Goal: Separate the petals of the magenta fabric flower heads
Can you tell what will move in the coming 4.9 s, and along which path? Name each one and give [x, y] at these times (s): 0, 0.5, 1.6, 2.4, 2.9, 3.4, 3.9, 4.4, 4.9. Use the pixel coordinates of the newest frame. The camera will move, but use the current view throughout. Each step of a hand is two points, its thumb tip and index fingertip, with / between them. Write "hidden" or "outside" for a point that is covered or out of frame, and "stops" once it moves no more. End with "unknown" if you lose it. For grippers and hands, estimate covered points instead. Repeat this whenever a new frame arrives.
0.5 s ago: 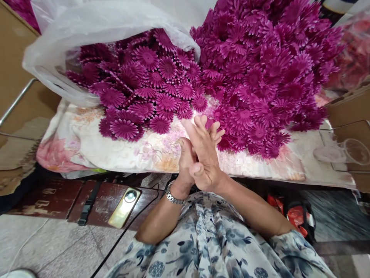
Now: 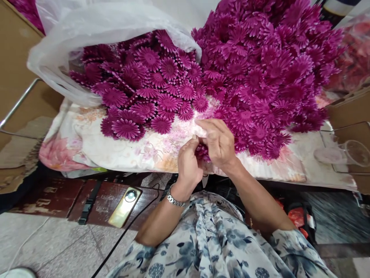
stacked magenta fabric flower head: [202, 152] [208, 152] [235, 149] [235, 149] [235, 149] [235, 149] [236, 149] [237, 148] [211, 154]
left hand: [197, 136]/[201, 146] [191, 125]/[200, 131] [210, 138]/[215, 135] [211, 138]/[216, 137] [198, 127]/[223, 127] [179, 127]/[209, 119] [173, 120]/[192, 118] [205, 138]/[212, 137] [202, 130]/[210, 148]
right hand: [210, 134]/[193, 124] [216, 149]/[211, 136] [350, 163]/outside [331, 153]/[331, 157] [309, 160]/[298, 150] [204, 186]/[196, 162] [217, 160]/[215, 144] [243, 153]/[240, 153] [215, 173]/[206, 169]

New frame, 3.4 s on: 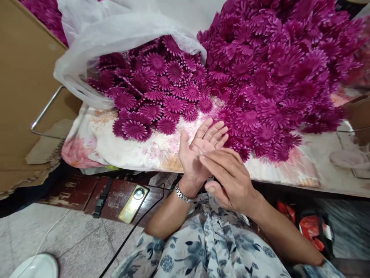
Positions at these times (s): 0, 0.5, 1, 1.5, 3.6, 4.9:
stacked magenta fabric flower head: [240, 151] [241, 150] [241, 149] [213, 155] hidden [213, 151]
left hand: [182, 128]/[212, 120] [176, 121]/[194, 118] [208, 139]/[215, 138] [205, 131]/[213, 149] [208, 140]/[221, 137] [206, 145]/[218, 136]
right hand: [205, 187]/[198, 162] [220, 161]/[218, 145] [247, 155]/[244, 155] [218, 174]/[209, 169] [197, 165]/[192, 119] [219, 154]/[218, 151]

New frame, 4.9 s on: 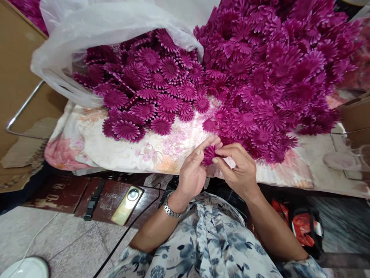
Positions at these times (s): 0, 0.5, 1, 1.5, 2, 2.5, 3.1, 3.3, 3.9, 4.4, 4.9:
stacked magenta fabric flower head: [209, 154] [211, 155] [218, 158] [211, 159] [213, 159] [211, 162] [225, 146] [239, 122] [213, 147] [216, 149] [216, 158]
magenta fabric petal layer: hidden hidden hidden [235, 152] [239, 148] [240, 151] [255, 152] hidden hidden hidden hidden
left hand: [202, 148]/[215, 138] [213, 156]/[215, 137] [220, 156]/[222, 149] [208, 155]/[212, 150] [211, 150]/[214, 152] [217, 150]/[212, 152] [230, 141]/[230, 146] [246, 124]/[249, 114] [213, 143]/[215, 132] [221, 152]/[217, 148] [221, 166]/[220, 169]
right hand: [216, 157]/[215, 154] [216, 159]/[216, 158] [225, 157]/[223, 158] [239, 148]/[236, 148] [244, 147]/[238, 149] [235, 153]/[242, 162] [253, 148]/[256, 154] [271, 128]/[275, 118] [278, 146]/[282, 132] [232, 164]/[228, 158] [219, 161]/[224, 161]

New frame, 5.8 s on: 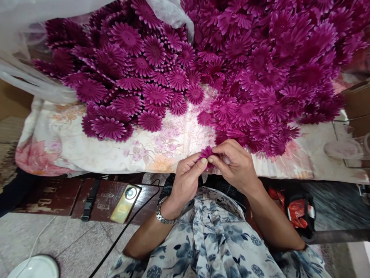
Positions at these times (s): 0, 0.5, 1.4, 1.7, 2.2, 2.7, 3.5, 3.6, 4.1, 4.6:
stacked magenta fabric flower head: [208, 157] [208, 154] [210, 145] [215, 146] [220, 146] [220, 151] [219, 152] [220, 154] [217, 151] [220, 151]
left hand: [210, 158]/[214, 164] [209, 155]/[213, 156] [209, 145]/[210, 148] [215, 146]/[215, 146] [224, 151]/[226, 155] [219, 153]/[221, 161] stops
right hand: [210, 157]/[211, 157] [246, 125]/[246, 118] [237, 124]/[234, 118] [238, 135]/[240, 123] [221, 152]/[223, 150] [229, 148]/[225, 152] [217, 154]/[222, 155] [227, 145]/[229, 149] [219, 152]/[222, 149] [266, 115]/[275, 99]

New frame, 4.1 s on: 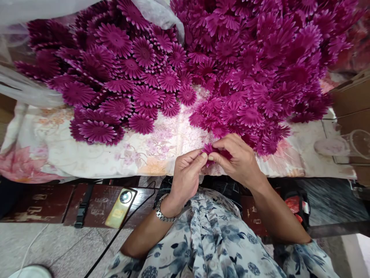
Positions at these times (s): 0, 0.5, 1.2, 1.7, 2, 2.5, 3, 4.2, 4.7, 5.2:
stacked magenta fabric flower head: [209, 153] [211, 153] [210, 151] [208, 154] [210, 153] [212, 153] [210, 156] [206, 152] [202, 156] [207, 152]
left hand: [212, 154]/[211, 163] [211, 153]/[211, 161] [211, 154]/[212, 160] [212, 155]/[212, 161] [209, 155]/[207, 162] [210, 153]/[212, 151] [208, 159]/[207, 157] [204, 154]/[200, 156] [203, 151]/[196, 155] [210, 155]/[207, 152]
right hand: [211, 154]/[214, 151] [255, 116]/[263, 100] [242, 118]/[241, 115] [210, 153]/[211, 155] [226, 139]/[223, 143] [220, 143]/[216, 147] [232, 134]/[229, 140] [217, 145]/[217, 131] [261, 107]/[266, 87] [210, 155]/[211, 153]

